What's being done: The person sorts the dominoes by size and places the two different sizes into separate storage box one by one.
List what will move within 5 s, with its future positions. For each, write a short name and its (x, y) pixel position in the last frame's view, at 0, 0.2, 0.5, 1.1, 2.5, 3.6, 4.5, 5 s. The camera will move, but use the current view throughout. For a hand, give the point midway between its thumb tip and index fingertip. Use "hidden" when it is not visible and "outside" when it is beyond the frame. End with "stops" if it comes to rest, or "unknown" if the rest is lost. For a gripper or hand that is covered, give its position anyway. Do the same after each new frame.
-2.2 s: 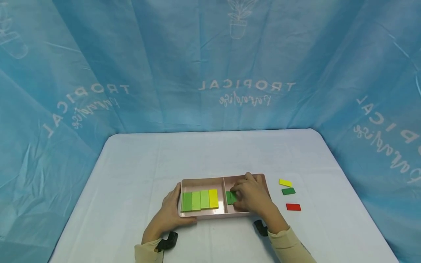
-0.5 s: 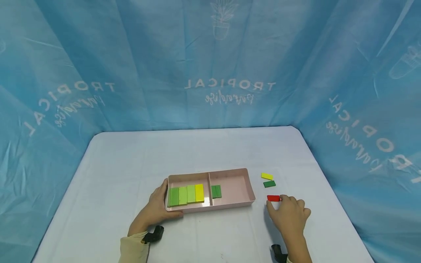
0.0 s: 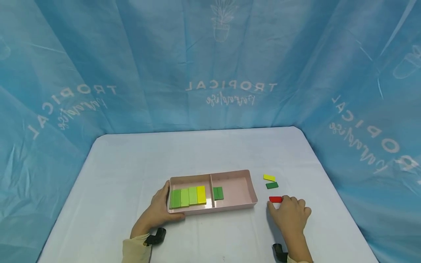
small red domino: (276, 199) (276, 199) (276, 200) (275, 198) (237, 184) (227, 192) stops
right hand: (279, 204) (279, 204) (280, 203) (278, 200) (239, 186) (228, 195) stops

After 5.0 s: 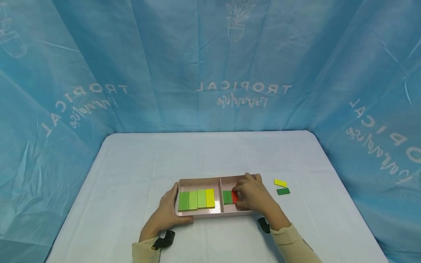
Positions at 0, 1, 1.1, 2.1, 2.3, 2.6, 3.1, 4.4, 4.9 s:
right hand: (235, 199) (235, 199) (235, 198) (258, 181) (263, 181) (269, 181) (278, 183) (286, 192) (285, 194)

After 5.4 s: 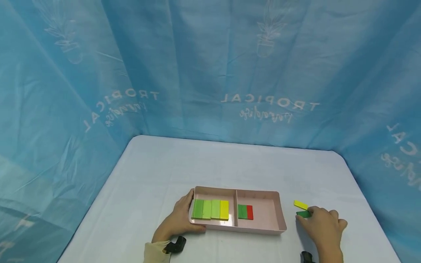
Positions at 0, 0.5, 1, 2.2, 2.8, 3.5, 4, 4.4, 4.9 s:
small dark green domino: (303, 214) (302, 214) (296, 206) (286, 196) (271, 198) (260, 204) (258, 209) stops
right hand: (306, 217) (304, 215) (298, 208) (287, 197) (272, 199) (259, 205) (257, 211) stops

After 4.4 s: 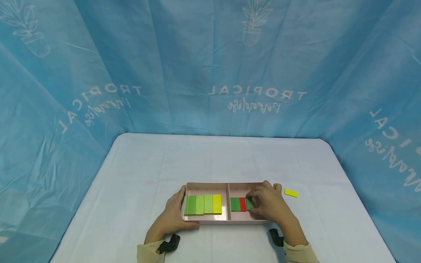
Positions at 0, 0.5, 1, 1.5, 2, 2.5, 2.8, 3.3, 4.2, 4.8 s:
right hand: (248, 205) (249, 206) (248, 206) (255, 192) (266, 185) (278, 183) (287, 186) (295, 192) (296, 201) (296, 200)

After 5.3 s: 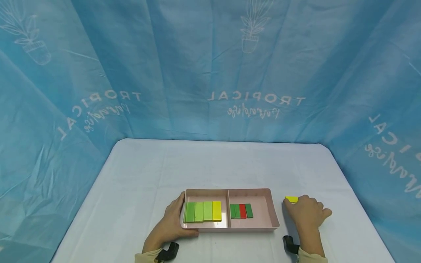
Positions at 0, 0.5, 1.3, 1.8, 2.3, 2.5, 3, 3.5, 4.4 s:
small yellow domino: (291, 199) (290, 198) (284, 190) (276, 187) (260, 197) (258, 199) (257, 206) (255, 209) (254, 210)
right hand: (297, 205) (295, 201) (286, 192) (277, 189) (261, 199) (259, 202) (256, 209) (257, 211) (254, 213)

